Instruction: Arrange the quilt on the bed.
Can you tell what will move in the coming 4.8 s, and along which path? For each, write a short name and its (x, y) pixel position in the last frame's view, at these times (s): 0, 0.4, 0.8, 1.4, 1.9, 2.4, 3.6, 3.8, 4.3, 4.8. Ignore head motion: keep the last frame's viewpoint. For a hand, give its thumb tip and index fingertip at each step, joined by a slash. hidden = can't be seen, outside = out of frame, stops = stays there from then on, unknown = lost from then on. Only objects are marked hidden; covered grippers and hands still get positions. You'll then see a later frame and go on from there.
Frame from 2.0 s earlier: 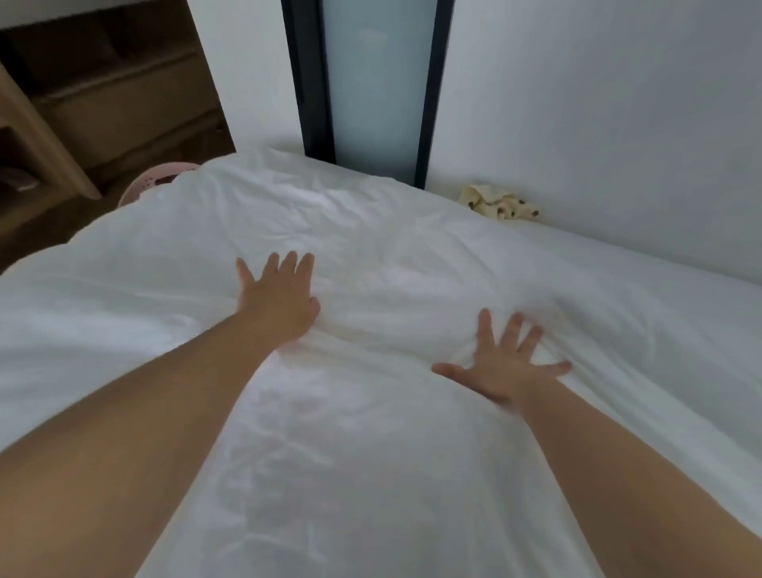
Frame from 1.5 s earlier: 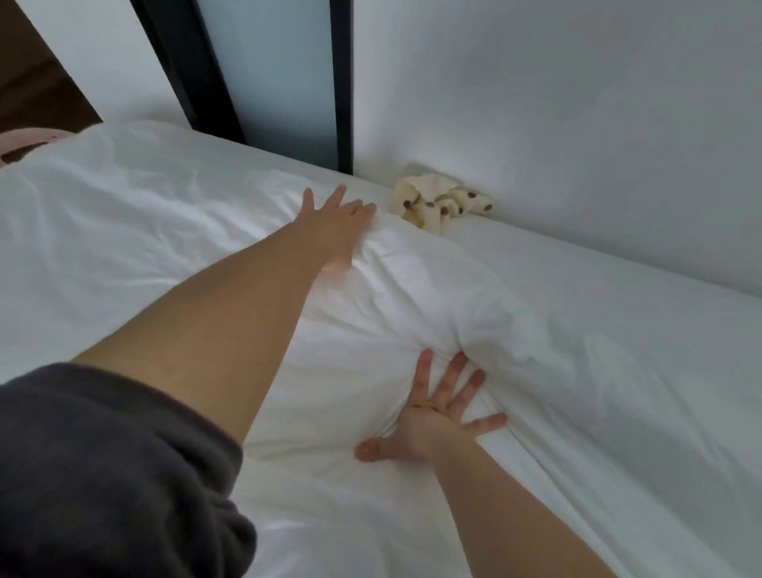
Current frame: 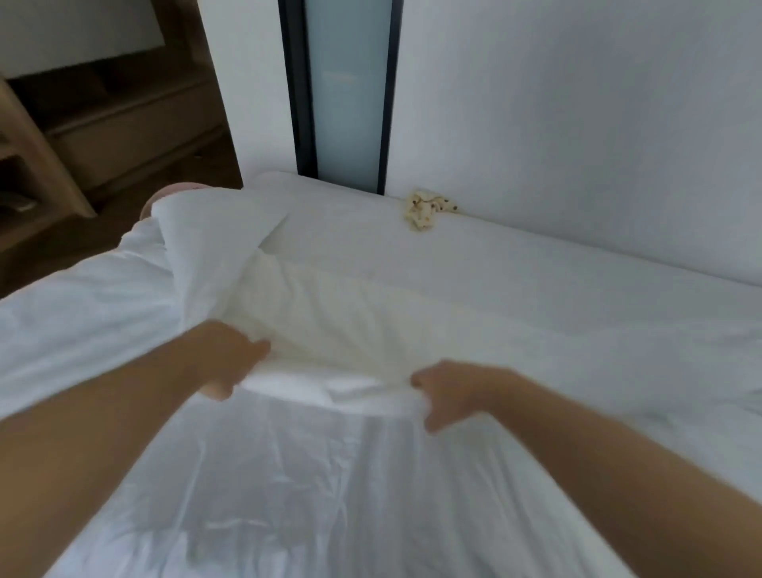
white quilt: (345, 417) (313, 420) (284, 364) (240, 350) (179, 394) (177, 396) (583, 481) (645, 489) (663, 517) (672, 560)
left hand: (236, 377)/(271, 341) (248, 356)/(258, 348) (249, 278)/(254, 245) (55, 205)/(15, 202) (14, 342)/outside (59, 337)/outside (591, 456)/(582, 419) (614, 447)/(623, 428) (586, 555)/(587, 517) (575, 553)/(563, 531)
right hand: (427, 427)/(417, 393) (362, 379)/(365, 362) (293, 351)/(309, 292) (266, 309)/(281, 272) (196, 361)/(193, 323) (201, 365)/(201, 327) (671, 434)/(639, 403) (693, 414)/(677, 410) (737, 477)/(703, 438) outside/(740, 541)

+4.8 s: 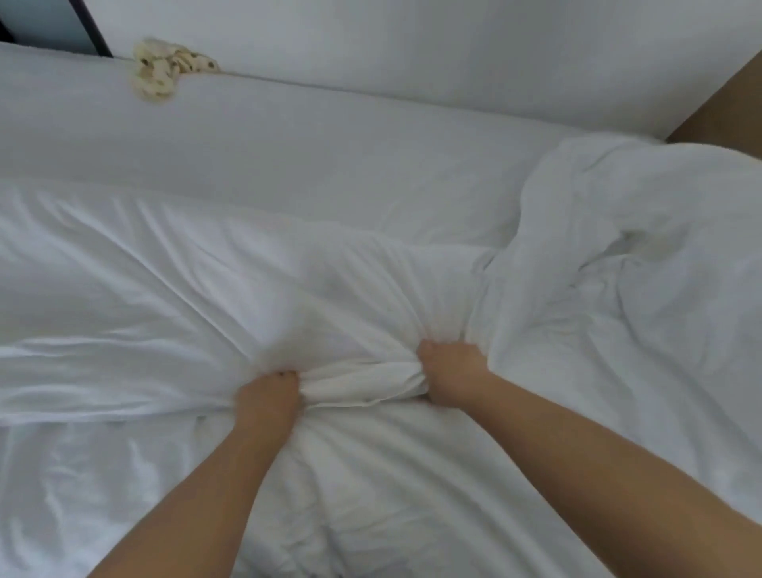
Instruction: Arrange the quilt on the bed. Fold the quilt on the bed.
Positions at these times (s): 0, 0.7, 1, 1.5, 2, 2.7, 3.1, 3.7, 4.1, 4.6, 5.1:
white quilt: (369, 381) (445, 366) (549, 369) (601, 372) (555, 373) (731, 381) outside outside outside (697, 408) (639, 395)
left hand: (288, 401)/(285, 387) (372, 393)/(359, 354) (500, 332)/(464, 291) (584, 318)/(576, 283) (582, 396)/(574, 361) outside outside outside outside outside (658, 450)/(631, 417)
right hand: (426, 381)/(427, 350) (477, 344)/(450, 305) (666, 303)/(642, 270) (676, 298)/(672, 276) (649, 287)/(642, 277) outside outside outside outside outside outside

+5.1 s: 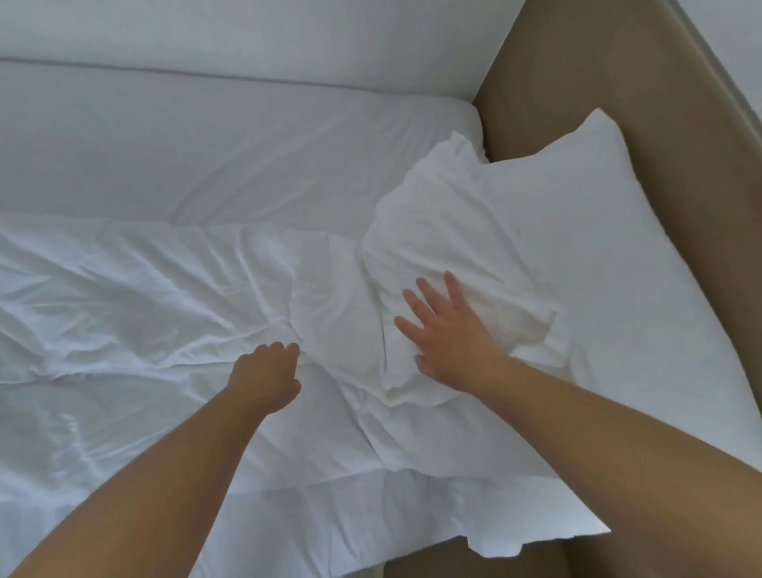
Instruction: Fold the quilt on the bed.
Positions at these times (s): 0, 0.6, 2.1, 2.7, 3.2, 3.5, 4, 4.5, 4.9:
white quilt: (262, 340) (295, 344) (23, 366) (8, 368) outside outside outside outside outside
left hand: (293, 372)/(294, 352) (204, 358)/(228, 346) outside outside outside outside outside outside outside
right hand: (415, 349)/(397, 311) (471, 346)/(459, 336) (148, 390)/(144, 379) (153, 411)/(152, 397) outside/(1, 407) outside outside outside outside

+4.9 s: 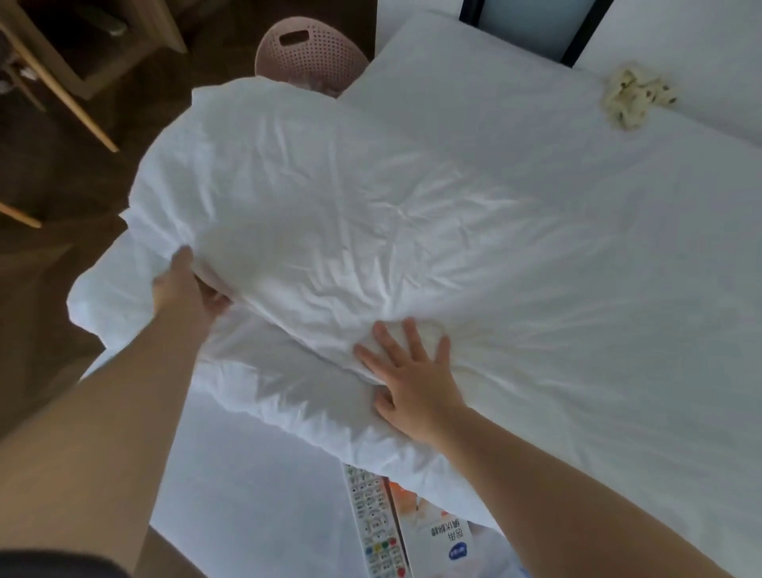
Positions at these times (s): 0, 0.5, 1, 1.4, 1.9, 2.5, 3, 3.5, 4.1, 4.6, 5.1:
white quilt: (452, 310) (449, 325) (463, 317) (556, 328) (715, 458) (685, 431) (754, 475) (746, 520) (751, 542) (711, 524) (683, 501)
left hand: (205, 258)/(205, 256) (186, 336)/(123, 378) (306, 228)/(297, 200) outside outside outside outside outside outside outside outside
right hand: (373, 388)/(356, 340) (357, 386)/(347, 329) (363, 210)/(362, 213) outside outside outside outside outside outside outside outside

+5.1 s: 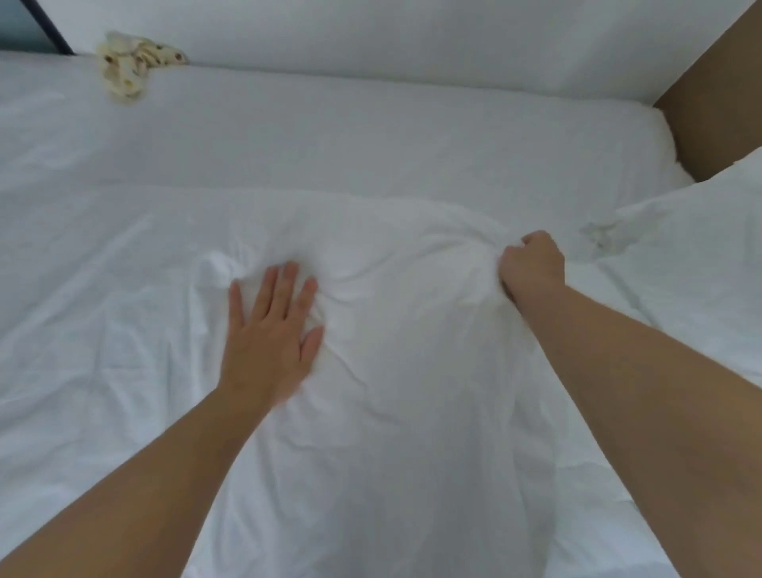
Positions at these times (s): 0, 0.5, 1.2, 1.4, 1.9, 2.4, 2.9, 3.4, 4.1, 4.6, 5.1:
white quilt: (381, 381) (341, 368) (333, 373) (324, 364) (352, 366) (352, 366) (437, 377) (394, 369) (394, 369) (341, 351) (309, 357)
left hand: (314, 328)/(304, 289) (266, 294)/(243, 255) (210, 386)/(188, 343) (206, 464)/(191, 408) (235, 562)/(213, 470) outside/(716, 479) outside (739, 564)/(659, 474) outside outside outside
right hand: (516, 249)/(523, 246) (362, 304)/(372, 265) (321, 355)/(338, 308) (284, 452)/(292, 393) (414, 514)/(423, 435) outside outside outside outside/(340, 576) outside/(129, 507) (9, 541)/(8, 446)

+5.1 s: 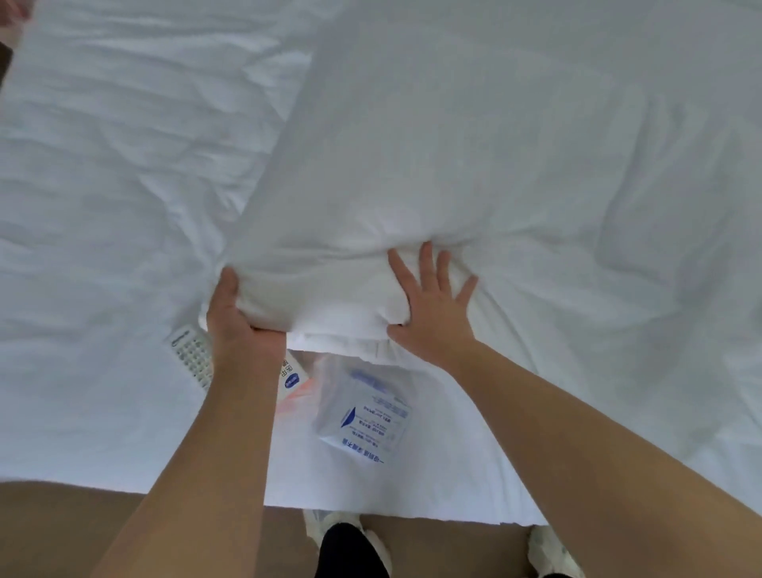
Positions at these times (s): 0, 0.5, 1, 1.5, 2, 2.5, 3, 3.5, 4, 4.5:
white quilt: (500, 250) (499, 247) (478, 266) (462, 253) (454, 242) (455, 243) (424, 225) (428, 224) (518, 232) outside
left hand: (248, 265)/(259, 257) (265, 292)/(204, 275) (413, 100)/(394, 49) (385, 52)/(344, 38) (387, 168)/(383, 112) (336, 227)/(289, 170) (206, 156)/(183, 175) (355, 160)/(340, 109) (522, 284)/(505, 239) outside
right hand: (386, 321)/(395, 249) (410, 326)/(414, 268) (434, 202)/(455, 161) (398, 226)/(412, 176) (404, 211)/(416, 176) (552, 237)/(596, 210) (511, 248)/(553, 219) (508, 206)/(558, 185) (595, 277)/(609, 250) outside

